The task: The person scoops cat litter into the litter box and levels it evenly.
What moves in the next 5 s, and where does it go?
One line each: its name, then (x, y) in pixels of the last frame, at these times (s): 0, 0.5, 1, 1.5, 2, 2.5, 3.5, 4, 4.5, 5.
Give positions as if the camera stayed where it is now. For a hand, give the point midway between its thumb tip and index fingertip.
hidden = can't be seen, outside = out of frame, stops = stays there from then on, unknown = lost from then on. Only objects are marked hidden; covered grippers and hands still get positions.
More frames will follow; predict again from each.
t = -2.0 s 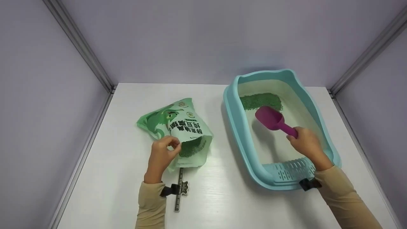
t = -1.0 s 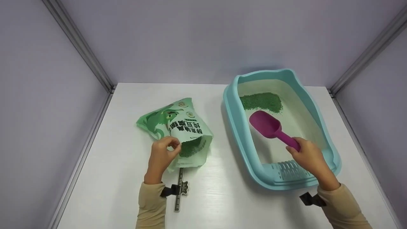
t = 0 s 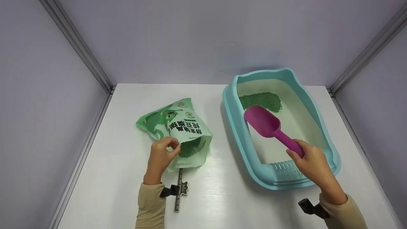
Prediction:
magenta plastic scoop: (269, 126) (260, 130) (250, 137) (241, 145) (232, 156) (226, 160) (217, 166) (212, 164) (202, 160) (193, 157)
right hand: (288, 145) (280, 149) (270, 154) (261, 161) (253, 170) (248, 172) (235, 176) (231, 173) (219, 169) (206, 167)

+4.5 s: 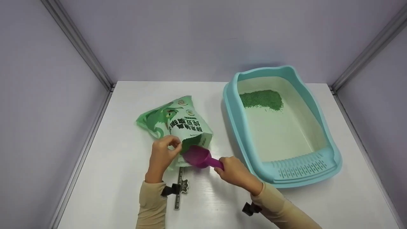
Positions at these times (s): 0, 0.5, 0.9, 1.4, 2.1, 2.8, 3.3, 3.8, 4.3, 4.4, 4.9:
magenta plastic scoop: (202, 158) (193, 155) (191, 154) (190, 153) (194, 155) (199, 157) (204, 159) (207, 159) (210, 160) (210, 160) (207, 164)
right hand: (219, 167) (206, 165) (203, 164) (206, 168) (209, 172) (216, 176) (224, 180) (229, 180) (234, 181) stops

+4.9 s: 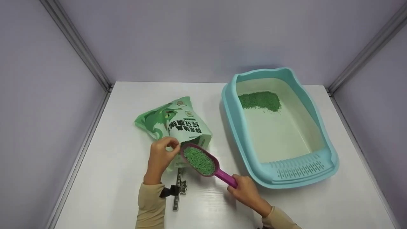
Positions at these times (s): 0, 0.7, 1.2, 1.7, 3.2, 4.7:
magenta plastic scoop: (206, 165) (206, 165) (208, 164) (212, 162) (227, 145) (250, 130)
right hand: (232, 185) (234, 185) (237, 184) (242, 182) (259, 168) (273, 154)

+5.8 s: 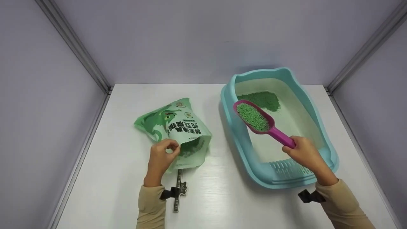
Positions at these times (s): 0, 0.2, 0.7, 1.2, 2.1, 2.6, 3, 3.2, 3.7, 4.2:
magenta plastic scoop: (261, 122) (264, 118) (268, 115) (268, 114) (261, 117) (257, 120) (255, 122) stops
right hand: (283, 146) (287, 143) (288, 138) (288, 134) (280, 131) (276, 132) (272, 132) (270, 132) (268, 130) (268, 127)

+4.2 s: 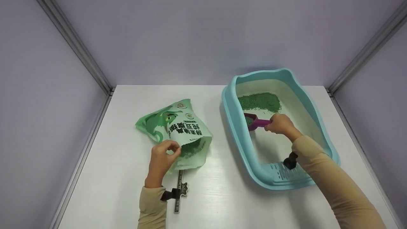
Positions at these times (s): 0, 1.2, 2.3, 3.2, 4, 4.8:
magenta plastic scoop: (253, 122) (266, 113) (282, 113) (292, 106) (292, 107) (286, 113)
right hand: (269, 128) (278, 121) (295, 120) (300, 121) (303, 122) (300, 126)

